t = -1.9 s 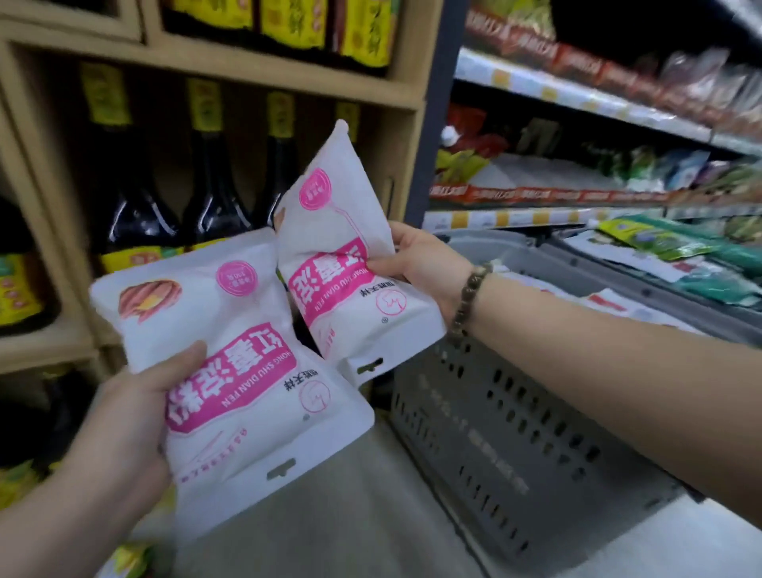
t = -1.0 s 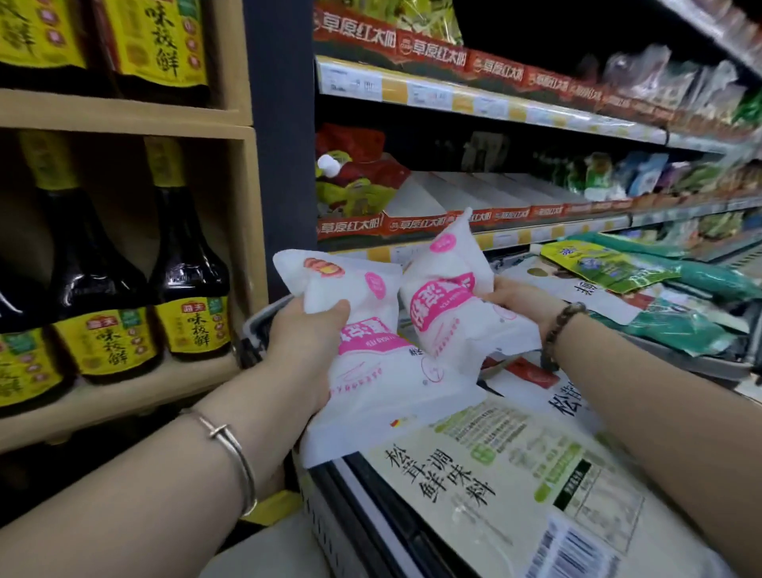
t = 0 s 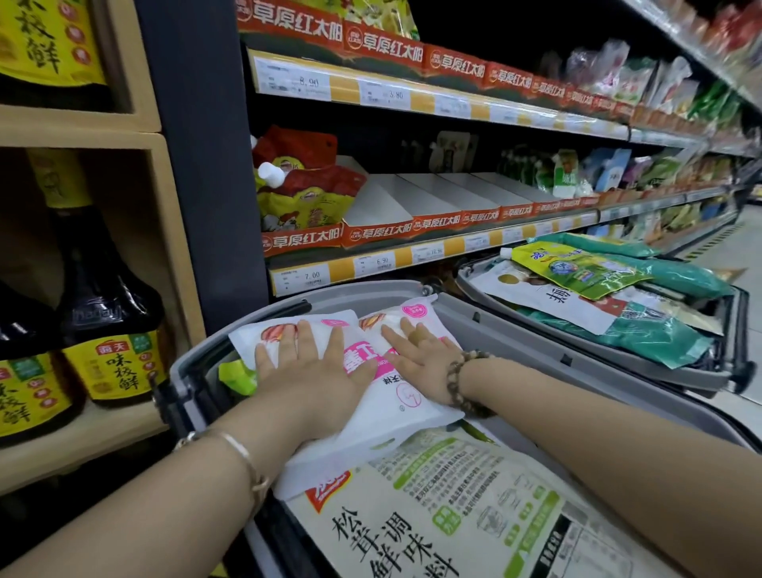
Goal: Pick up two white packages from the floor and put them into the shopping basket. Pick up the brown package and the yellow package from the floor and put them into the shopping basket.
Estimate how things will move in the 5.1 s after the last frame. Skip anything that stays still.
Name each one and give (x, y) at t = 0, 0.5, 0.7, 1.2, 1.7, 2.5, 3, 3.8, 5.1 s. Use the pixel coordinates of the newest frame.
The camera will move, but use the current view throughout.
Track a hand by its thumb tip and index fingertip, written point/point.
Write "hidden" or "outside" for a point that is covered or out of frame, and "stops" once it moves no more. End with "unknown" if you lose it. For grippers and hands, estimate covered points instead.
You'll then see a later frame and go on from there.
white and pink starch bag: (351, 393) (348, 391) (336, 383) (250, 363) stops
white and pink starch bag: (411, 328) (408, 325) (383, 327) hidden hidden hidden hidden hidden hidden
left hand: (373, 357)/(338, 322) (377, 357)/(341, 321) (346, 373)/(315, 327) outside unknown
right hand: (387, 359)/(381, 325) (397, 354)/(380, 325) (374, 338)/(355, 293) outside outside outside outside outside outside

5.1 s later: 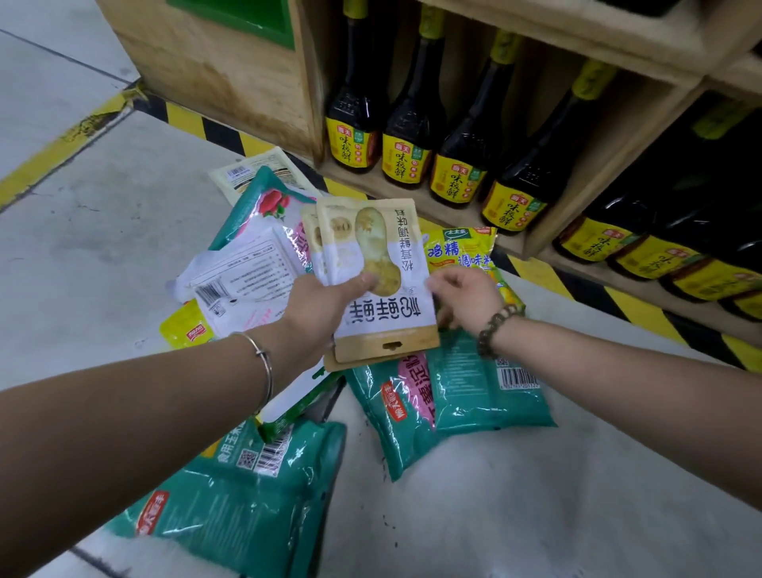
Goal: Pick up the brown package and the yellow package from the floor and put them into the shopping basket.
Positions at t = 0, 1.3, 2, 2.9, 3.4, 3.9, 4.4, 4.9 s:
brown and white seasoning pouch: (375, 277) (384, 248) (536, 190) hidden hidden hidden hidden hidden
brown and white seasoning pouch: (314, 256) (319, 213) (433, 139) outside hidden outside hidden hidden
yellow chicken seasoning packet: (464, 262) (495, 254) (686, 234) hidden hidden hidden hidden hidden
left hand: (373, 275)/(365, 278) (372, 252)/(373, 246) (501, 194)/(500, 173) unknown
right hand: (428, 276)/(423, 282) (505, 239)/(512, 230) outside/(730, 208) unknown

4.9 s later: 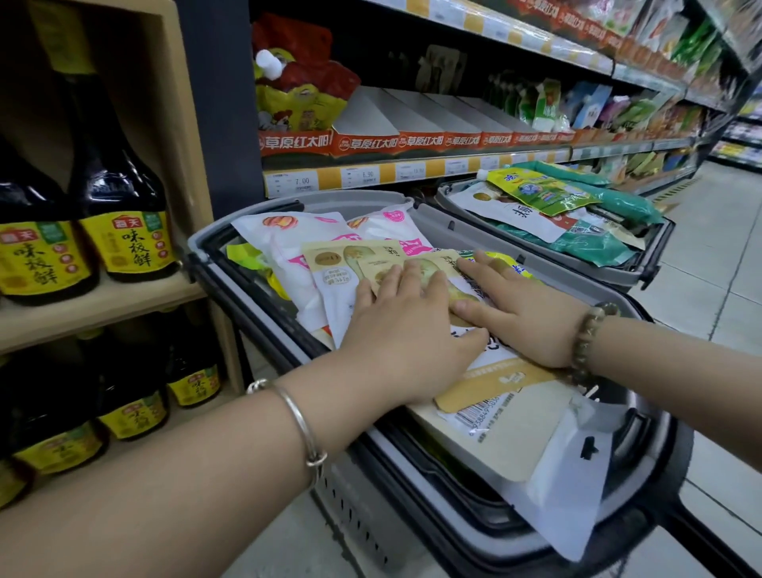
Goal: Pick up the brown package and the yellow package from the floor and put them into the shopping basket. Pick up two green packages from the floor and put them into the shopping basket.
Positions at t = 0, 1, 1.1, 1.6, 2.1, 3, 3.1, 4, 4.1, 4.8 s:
yellow chicken seasoning packet: (506, 268) hidden hidden hidden hidden hidden hidden hidden hidden (510, 251)
green sweet potato starch bag: outside outside outside outside outside outside outside outside outside (263, 115)
left hand: (475, 315)/(439, 256) outside outside outside outside unknown
right hand: (444, 300)/(446, 249) outside outside outside outside outside outside outside outside (354, 167)/(347, 155)

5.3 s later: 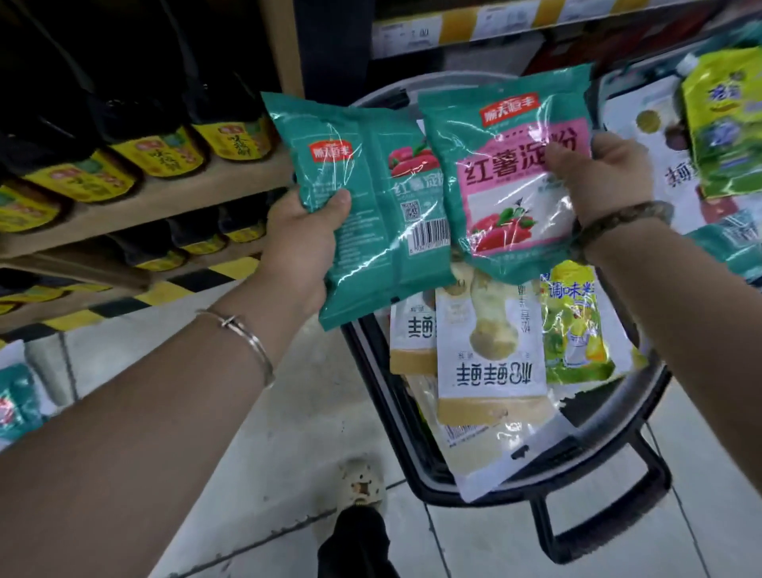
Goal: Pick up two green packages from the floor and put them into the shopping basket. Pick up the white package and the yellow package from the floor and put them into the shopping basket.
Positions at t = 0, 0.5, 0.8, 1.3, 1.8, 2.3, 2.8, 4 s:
green sweet potato starch bag: (371, 203) (392, 202) (388, 198) (399, 192) (390, 211) stops
green sweet potato starch bag: (512, 176) (503, 186) (498, 183) (501, 167) (500, 209) stops
white and pink starch bag: (2, 478) (2, 478) (2, 478) (2, 478) (2, 478) (2, 478) (2, 478) outside
left hand: (348, 191)/(353, 183) (390, 204)/(344, 152) (434, 216)/(401, 162) (397, 218)/(365, 166) (9, 442)/outside outside outside outside
right hand: (546, 146)/(543, 144) (514, 164)/(537, 135) (461, 200)/(472, 165) (448, 194)/(463, 141) (101, 387)/(84, 306) outside outside outside

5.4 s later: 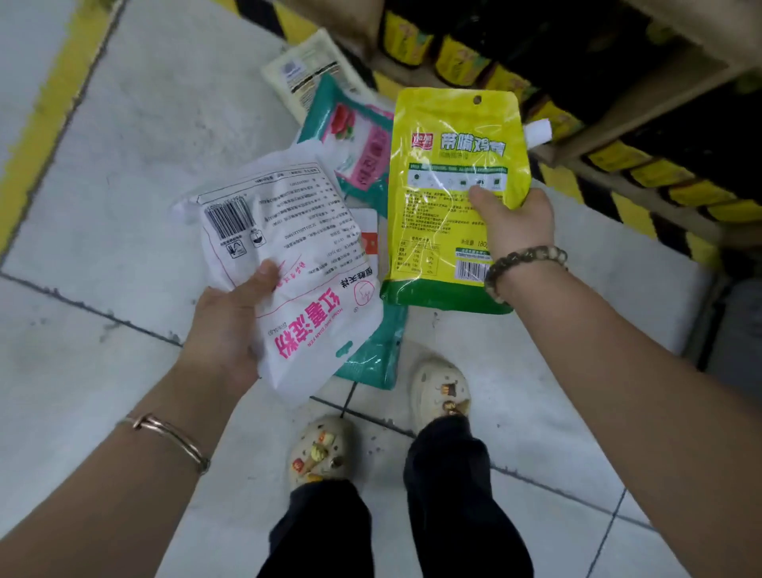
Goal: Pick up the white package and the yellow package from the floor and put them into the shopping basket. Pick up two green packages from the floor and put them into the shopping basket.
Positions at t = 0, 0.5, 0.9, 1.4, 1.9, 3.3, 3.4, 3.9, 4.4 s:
white and pink starch bag: (292, 262) (707, 306) outside outside outside outside hidden hidden hidden
yellow spouted pouch: (458, 200) outside outside outside outside hidden hidden hidden hidden
green corn starch bag: (379, 352) (379, 352) (379, 352) (379, 352) (379, 352) (379, 352) (379, 352) (379, 352) (338, 336)
left hand: (279, 263)/(288, 255) (623, 303)/(619, 267) outside outside outside outside (718, 462)/(718, 384) (284, 424)/(282, 366) (285, 373)/(282, 341)
right hand: (475, 184)/(498, 190) outside outside outside outside outside outside (423, 339)/(430, 277) (355, 329)/(365, 282)

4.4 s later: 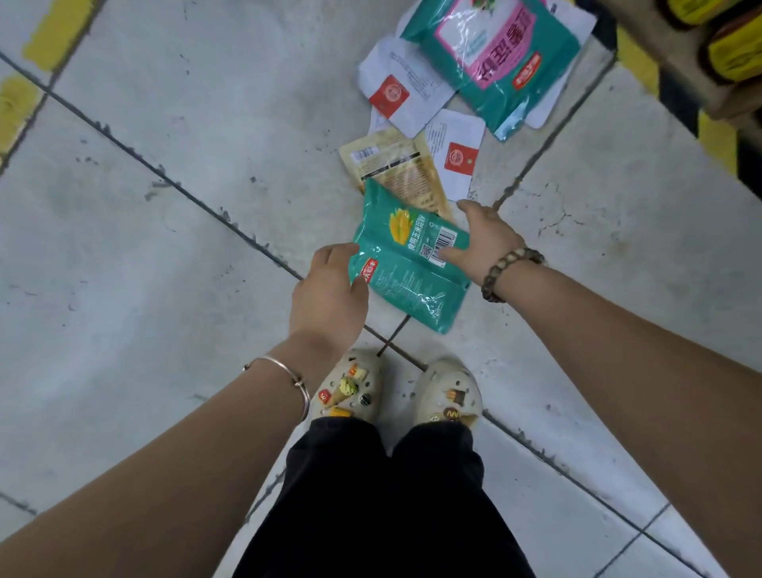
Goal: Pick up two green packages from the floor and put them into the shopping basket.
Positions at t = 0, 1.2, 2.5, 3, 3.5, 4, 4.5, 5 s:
green corn starch bag: (411, 256) (410, 186) (404, 159) (474, 121) (751, 218) outside hidden outside
green sweet potato starch bag: (491, 48) (491, 48) (492, 120) (724, 105) outside outside outside outside
left hand: (353, 276)/(354, 240) (406, 178)/(396, 177) (387, 153)/(398, 135) (450, 97)/(481, 64) outside outside unknown
right hand: (436, 250)/(457, 200) (443, 121)/(451, 120) (491, 87)/(521, 87) outside outside outside unknown

